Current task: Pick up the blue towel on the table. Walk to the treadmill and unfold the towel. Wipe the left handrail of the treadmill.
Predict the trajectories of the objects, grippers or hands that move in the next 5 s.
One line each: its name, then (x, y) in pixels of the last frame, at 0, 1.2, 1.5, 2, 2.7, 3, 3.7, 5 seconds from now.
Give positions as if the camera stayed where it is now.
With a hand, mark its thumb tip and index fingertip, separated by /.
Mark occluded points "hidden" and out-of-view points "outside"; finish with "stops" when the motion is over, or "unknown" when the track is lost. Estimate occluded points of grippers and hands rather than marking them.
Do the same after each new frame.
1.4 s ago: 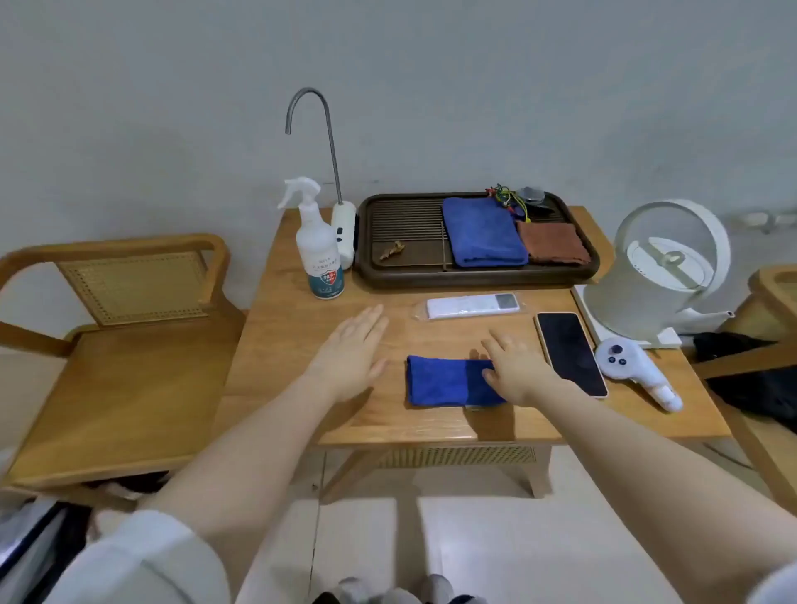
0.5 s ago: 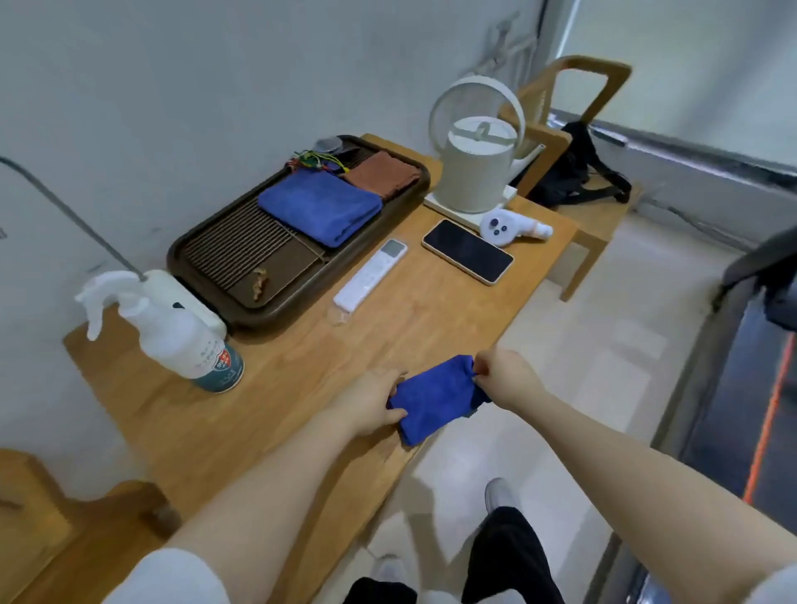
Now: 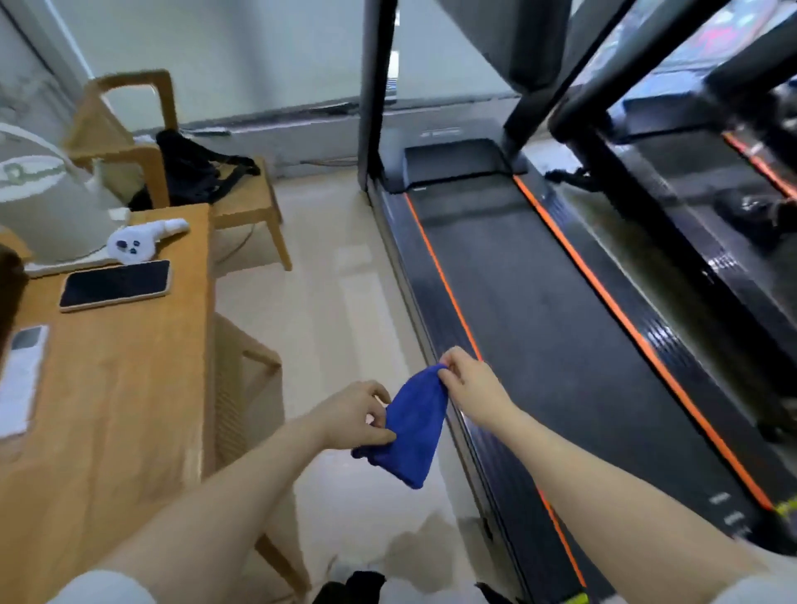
dark blue towel: (413, 426) outside outside outside outside outside outside outside
left hand: (391, 434)/(377, 442) outside (796, 170)/(790, 203) outside outside (543, 25)/(528, 20) outside/(521, 1) (531, 16)/(529, 18)
right hand: (445, 369)/(444, 376) outside outside outside outside outside outside outside/(451, 7)

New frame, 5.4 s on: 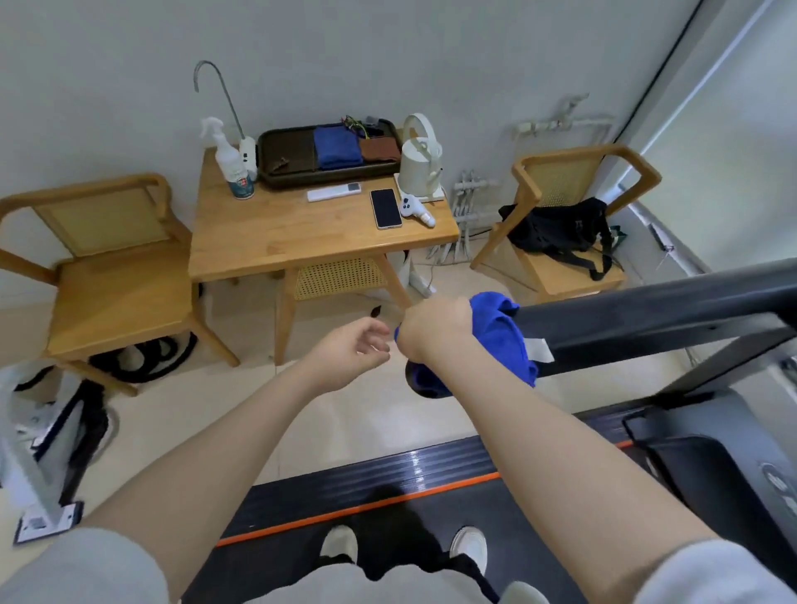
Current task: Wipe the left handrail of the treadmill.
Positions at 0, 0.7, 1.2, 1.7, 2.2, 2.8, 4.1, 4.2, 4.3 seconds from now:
dark blue towel: (488, 336) (493, 333) (485, 369) (491, 372) (515, 333) (574, 315) (664, 303) (646, 313) (613, 313)
left hand: (389, 351)/(392, 334) (373, 319)/(382, 313) (456, 352)/(465, 309) (449, 350)/(473, 311) (451, 366)/(475, 330) (463, 360)/(473, 318) (548, 353)/(521, 300) (547, 356)/(517, 308) (541, 357)/(516, 305)
right hand: (417, 324)/(420, 337) (452, 319)/(473, 330) (502, 349)/(549, 356) (482, 333)/(514, 330) (458, 341)/(472, 334) (481, 289)/(497, 304) (580, 271)/(595, 291) (571, 276)/(581, 300) (560, 311)/(562, 310)

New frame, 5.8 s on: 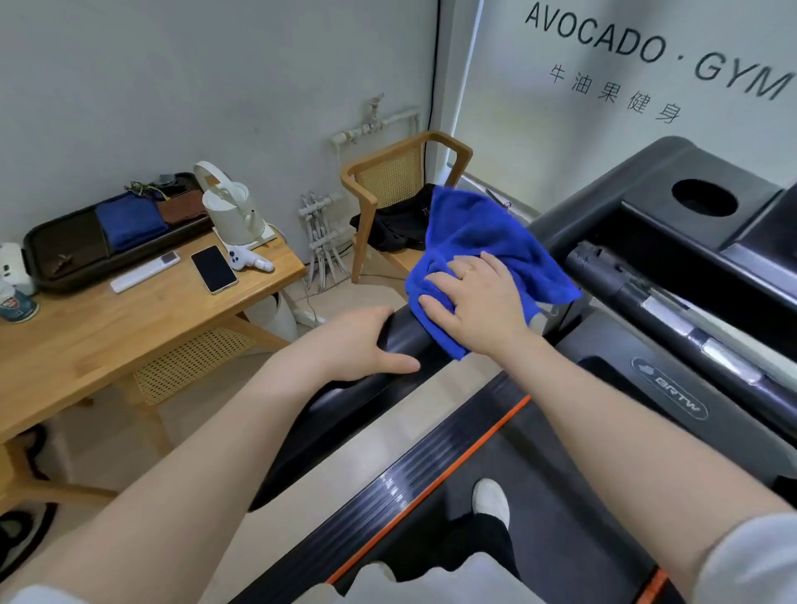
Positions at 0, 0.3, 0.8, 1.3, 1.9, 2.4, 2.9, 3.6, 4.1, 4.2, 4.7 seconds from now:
dark blue towel: (482, 255) (513, 250) (532, 229) (552, 227) (549, 239) (588, 213) (530, 244) (559, 246) (551, 241) (564, 225) (550, 218)
left hand: (424, 363)/(403, 329) (461, 329)/(425, 311) (456, 330)/(420, 314) (493, 294)/(463, 272) (505, 284)/(476, 251) (508, 282)/(481, 251) (475, 310)/(469, 259) (472, 310)/(467, 268) (475, 311)/(466, 283) (470, 311)/(461, 282) (505, 289)/(482, 259)
right hand: (426, 290)/(437, 288) (424, 260)/(459, 278) (462, 243)/(498, 249) (480, 226)/(498, 244) (497, 244)/(511, 254) (538, 200)/(539, 223) (513, 257)/(522, 224) (519, 253)/(557, 236) (483, 230)/(503, 257) (492, 218)/(519, 241) (500, 209)/(522, 229)

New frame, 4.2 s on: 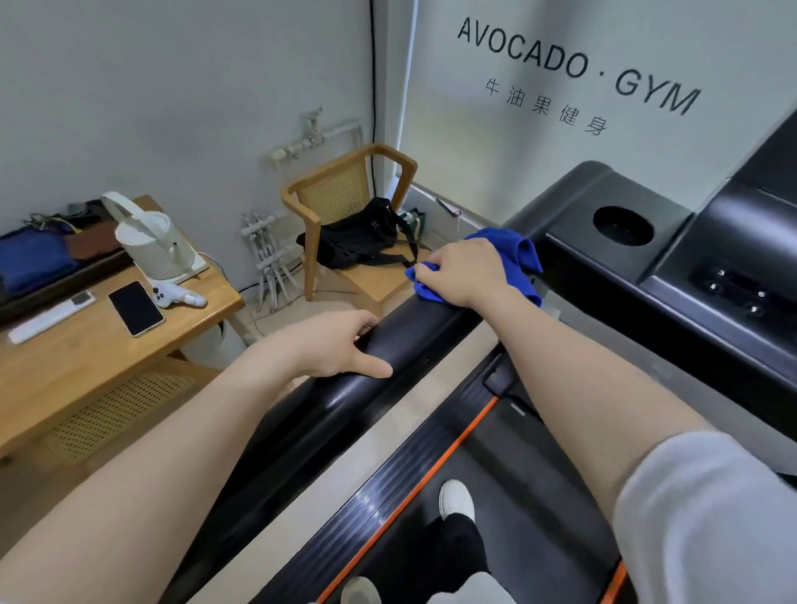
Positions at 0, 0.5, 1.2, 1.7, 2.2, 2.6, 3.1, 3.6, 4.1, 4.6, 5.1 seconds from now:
dark blue towel: (488, 264) (478, 252) (541, 216) (608, 188) (599, 202) (594, 197) (648, 205) (634, 205) (603, 223) (595, 220) (613, 196)
left hand: (393, 369)/(386, 330) (428, 341)/(409, 302) (512, 265)/(484, 232) (541, 250)/(520, 199) stops
right hand: (416, 258)/(445, 282) (426, 246)/(452, 263) (482, 217)/(502, 231) (564, 172)/(553, 187) (549, 204)/(549, 178) (557, 194)/(555, 169) (628, 211)/(628, 229) (601, 223)/(633, 248) (566, 223)/(563, 232) (552, 235)/(549, 220) (578, 196)/(584, 176)

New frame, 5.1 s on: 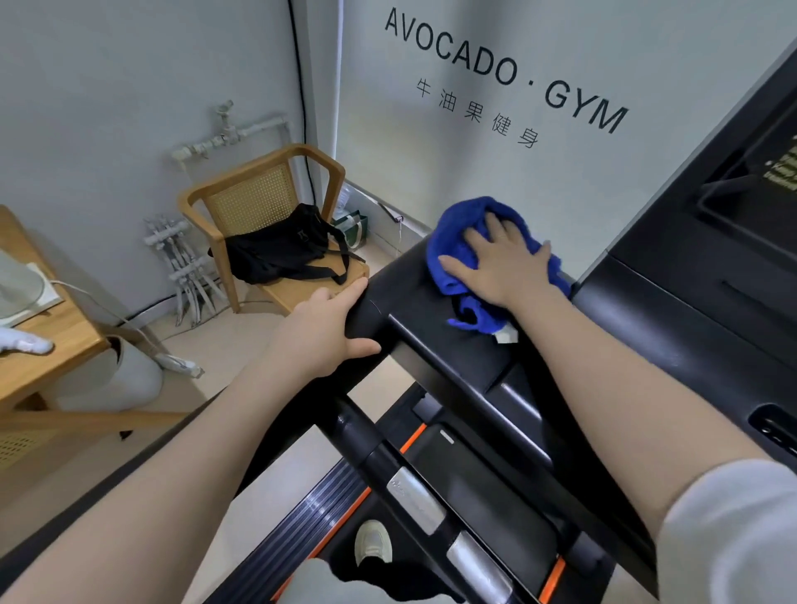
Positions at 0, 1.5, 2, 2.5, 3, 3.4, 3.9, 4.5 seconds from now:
dark blue towel: (488, 257) (441, 341) (378, 403) (327, 444) (342, 413) (341, 441) (351, 437) (370, 466)
left hand: (381, 338)/(365, 266) (283, 390)/(288, 326) (285, 386)/(292, 323) (282, 386)/(288, 327) (283, 381)/(289, 326) (284, 381)/(288, 326) (280, 382)/(283, 329) (280, 385)/(282, 331)
right hand: (444, 258)/(461, 228) (428, 393)/(420, 373) (375, 386)/(363, 396) (255, 465)/(319, 464) (325, 387)/(353, 387) (317, 455)/(348, 451) (353, 372)/(378, 370) (340, 413)/(373, 398)

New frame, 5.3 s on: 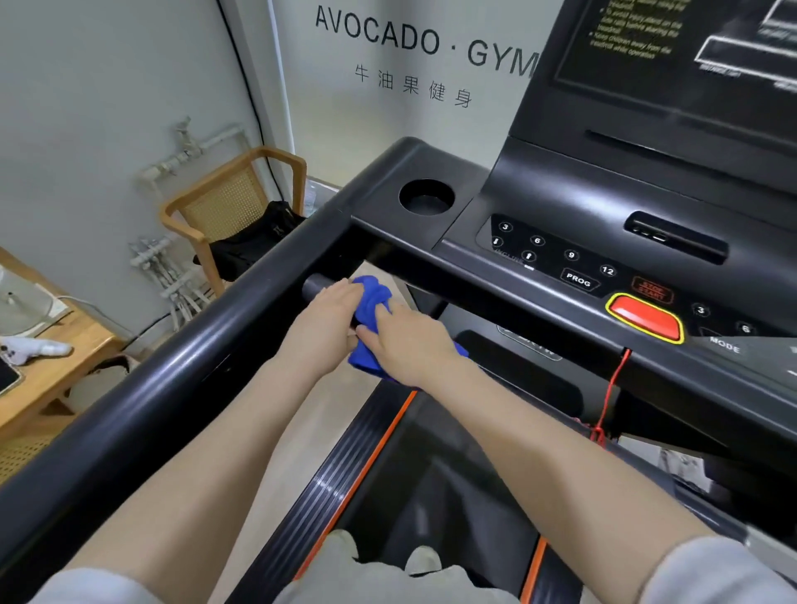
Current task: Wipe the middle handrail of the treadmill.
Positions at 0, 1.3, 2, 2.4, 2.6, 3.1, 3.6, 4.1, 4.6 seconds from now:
dark blue towel: (381, 326) (401, 342) (357, 322) (462, 377) (420, 357) (520, 411) (519, 420) (517, 403) (514, 465)
left hand: (358, 329)/(367, 294) (320, 283)/(368, 261) (320, 285)/(339, 269) (353, 292)/(378, 273) (391, 308)/(421, 299) (448, 369)/(462, 351) (450, 369)/(472, 348) (449, 366)/(473, 342) (493, 420)/(544, 380)
right hand: (360, 325)/(378, 313) (389, 371)/(375, 326) (374, 293)/(378, 295) (485, 367)/(487, 387) (416, 356)/(431, 353) (537, 423)/(539, 426) (537, 372)/(534, 393) (539, 370)/(540, 397) (519, 441)/(536, 486)

